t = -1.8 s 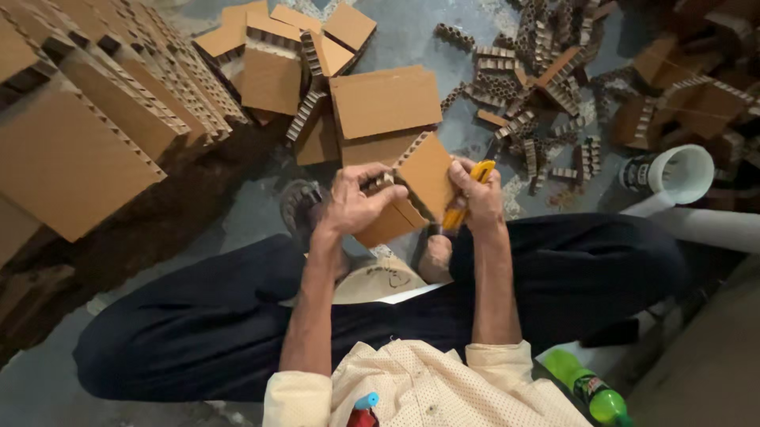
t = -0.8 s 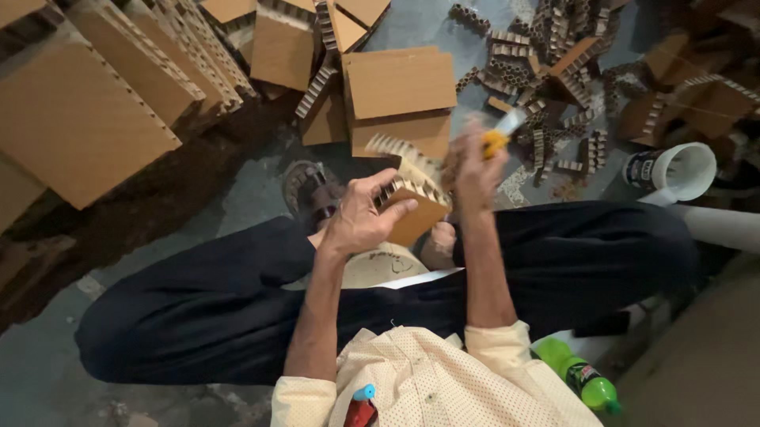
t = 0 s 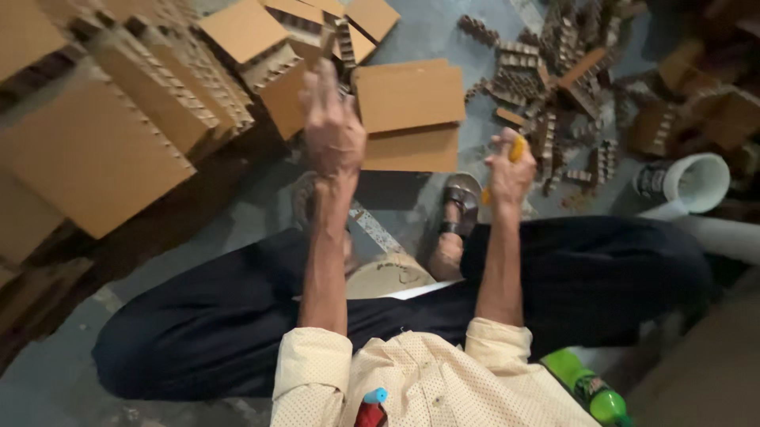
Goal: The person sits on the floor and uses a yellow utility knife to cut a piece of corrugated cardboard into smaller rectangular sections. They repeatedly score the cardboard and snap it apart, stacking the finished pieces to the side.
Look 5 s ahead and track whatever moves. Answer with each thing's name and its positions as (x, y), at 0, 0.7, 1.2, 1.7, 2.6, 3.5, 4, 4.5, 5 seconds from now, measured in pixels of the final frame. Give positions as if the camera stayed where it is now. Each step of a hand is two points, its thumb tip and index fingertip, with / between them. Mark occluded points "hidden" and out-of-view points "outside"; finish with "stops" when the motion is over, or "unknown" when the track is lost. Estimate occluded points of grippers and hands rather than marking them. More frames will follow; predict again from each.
yellow utility knife: (511, 158) (507, 178) (480, 193) (459, 194) (539, 170) (468, 138) (467, 135) (488, 147) (506, 140)
folded honeycomb cardboard piece: (412, 148) (488, 128) (455, 192) (423, 197) (321, 62) (303, 56) stops
pair of cardboard rectangles: (410, 100) (410, 100) (410, 100) (410, 100) (410, 100) (411, 119) (409, 119) (426, 118) (440, 95)
left hand: (350, 97)/(322, 60) (449, 175)/(441, 91) (444, 190)/(445, 169) (426, 179)/(413, 183) (328, 81)/(271, 25) (379, 134)/(357, 113) (378, 133)/(362, 135) (381, 116)/(370, 118) (354, 98)/(369, 94)
right hand: (508, 134)/(497, 142) (504, 140)/(498, 138) (480, 153)/(462, 158) (429, 191)/(431, 170) (549, 137)/(541, 139) (445, 138)/(466, 123) (452, 129)/(461, 118) (476, 131)/(484, 125) (488, 127)/(490, 111)

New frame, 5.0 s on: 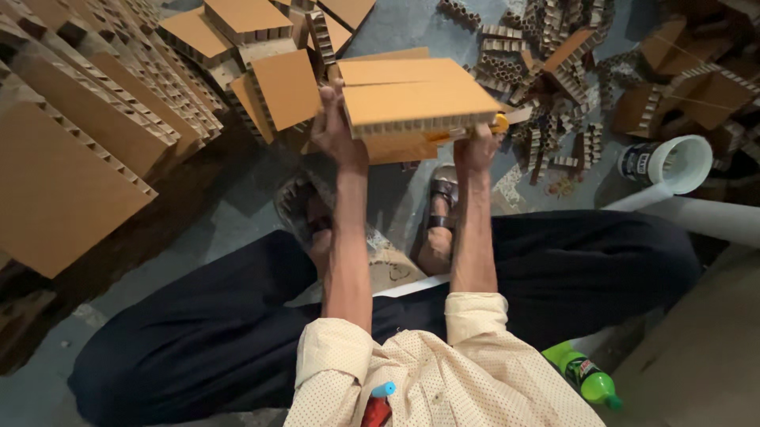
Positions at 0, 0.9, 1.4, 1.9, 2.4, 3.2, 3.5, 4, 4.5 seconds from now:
yellow utility knife: (489, 125) (470, 138) (447, 138) (472, 124) (449, 114) (484, 107) (464, 107) stops
pair of cardboard rectangles: (416, 93) (391, 148) (388, 149) (409, 151) stops
stack of cardboard rectangles: hidden (382, 88) (382, 88) (382, 88) (388, 94) (407, 84) (406, 87) (406, 96) (406, 97)
left hand: (328, 94)/(343, 88) (313, 122)/(312, 124) (342, 130)/(330, 120) (317, 135)/(317, 138) (328, 127)/(337, 120) (343, 130)/(343, 120) (372, 122)/(351, 101) (359, 113)/(350, 97) (363, 114)/(360, 102)
right hand: (470, 112)/(471, 95) (458, 123)/(459, 115) (416, 153)/(443, 122) (459, 112)/(457, 109) (434, 118)/(429, 120) (485, 77)/(467, 83) (446, 72)/(443, 96) (441, 93)/(439, 117) (440, 93)/(440, 117)

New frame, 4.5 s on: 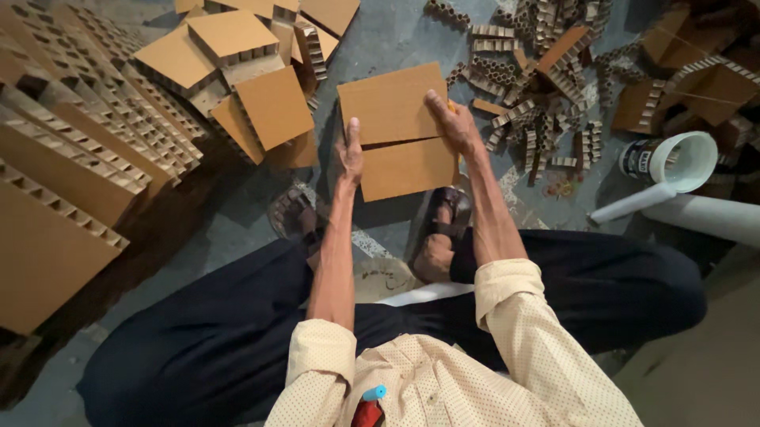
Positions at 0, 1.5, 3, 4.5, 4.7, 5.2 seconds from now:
yellow utility knife: (451, 108) (505, 193) (490, 166) (451, 142) (482, 147) (448, 181)
stack of cardboard rectangles: (393, 107) (453, 147) (410, 175) (400, 150) (408, 130) (418, 134)
left hand: (353, 123)/(350, 110) (419, 152)/(392, 115) (347, 189)/(378, 171) (355, 171)/(360, 166) (355, 160)/(353, 143) (350, 163)/(349, 145)
right hand: (431, 97)/(433, 121) (506, 143)/(491, 156) (467, 167)/(461, 155) (421, 154)/(440, 130) (449, 142)/(463, 107) (441, 172)/(454, 165)

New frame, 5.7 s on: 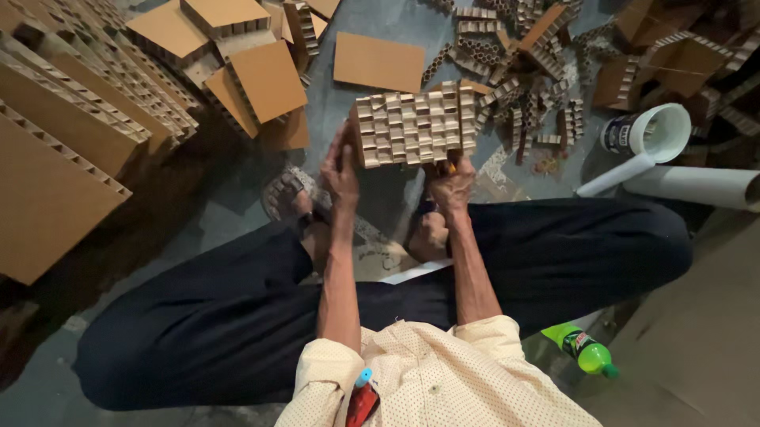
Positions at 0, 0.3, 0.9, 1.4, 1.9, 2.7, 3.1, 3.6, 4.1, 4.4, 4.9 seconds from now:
yellow utility knife: (449, 167) (442, 166) (359, 204) (402, 234) (493, 78) (422, 52) (445, 72) (488, 109) (493, 127) (482, 143) (481, 145)
flat cardboard rectangle: (378, 62) (378, 62) (378, 62) (378, 62) (378, 62) (377, 23) (386, 55) (403, 121) (406, 128) (416, 128) (422, 124)
left hand: (348, 142)/(342, 123) (350, 145)/(346, 123) (413, 135)/(410, 116) (412, 144)/(409, 124) (413, 148)/(407, 127) (414, 138)/(410, 118) (407, 149)/(403, 126) (354, 138)/(326, 116) (369, 144)/(335, 113) (395, 162)/(342, 114) (401, 162)/(338, 111)
right hand: (425, 159)/(440, 161) (422, 154)/(435, 151) (408, 148)/(393, 129) (417, 180)/(412, 179) (475, 50)/(483, 39) (413, 69)/(421, 38) unknown

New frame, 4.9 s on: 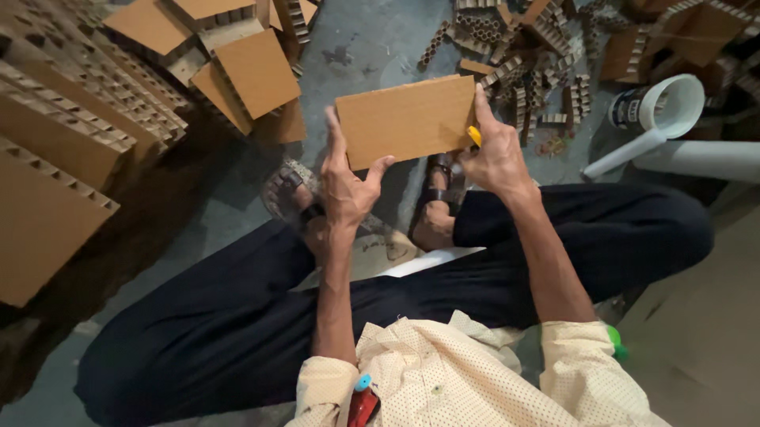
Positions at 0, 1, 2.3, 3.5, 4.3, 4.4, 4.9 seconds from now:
yellow utility knife: (475, 136) (469, 209) (429, 135) (427, 194) (443, 142) (439, 135) (436, 134)
left hand: (392, 158)/(323, 109) (409, 171)/(392, 82) (390, 149)/(396, 79) (402, 153)/(415, 86) (410, 158)/(412, 98) (406, 155)/(411, 99) (408, 151)/(410, 97)
right hand: (465, 148)/(483, 78) (463, 193)/(474, 168) (420, 135)/(421, 101) (422, 187)/(423, 153) (440, 150)/(447, 117) (435, 143)/(441, 110) (431, 141)/(436, 110)

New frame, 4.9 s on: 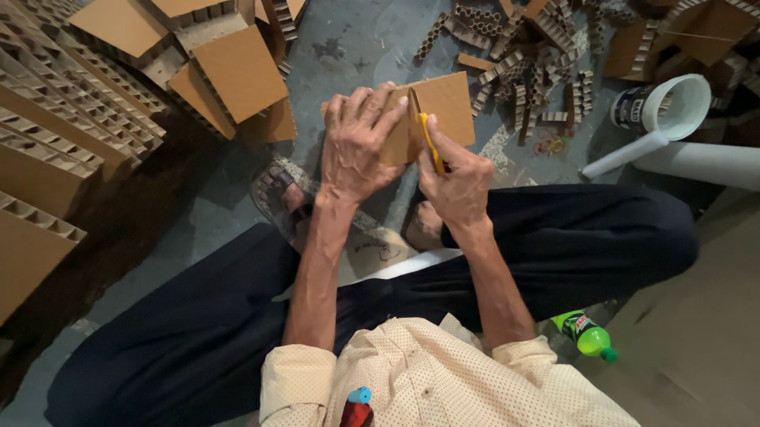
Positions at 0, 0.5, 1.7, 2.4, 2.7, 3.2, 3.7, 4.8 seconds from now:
yellow utility knife: (430, 140) (430, 139) (424, 119) (424, 130) (426, 138) (429, 166) (427, 175) (518, 208)
flat cardboard rectangle: (401, 123) (401, 123) (401, 123) (401, 123) (401, 123) (401, 123) (401, 123) (437, 177)
left hand: (401, 156)/(403, 100) (402, 155)/(404, 100) (392, 143)/(399, 105) (400, 151)/(397, 109) (401, 152)/(398, 108) (403, 157)/(397, 110) (402, 159)/(397, 106) (437, 222)/(392, 135)
right hand: (425, 146)/(431, 115) (423, 145)/(430, 113) (419, 128)/(421, 97) (423, 137)/(421, 106) (424, 147)/(423, 116) (428, 176)/(428, 147) (426, 186)/(429, 157) (500, 183)/(505, 171)

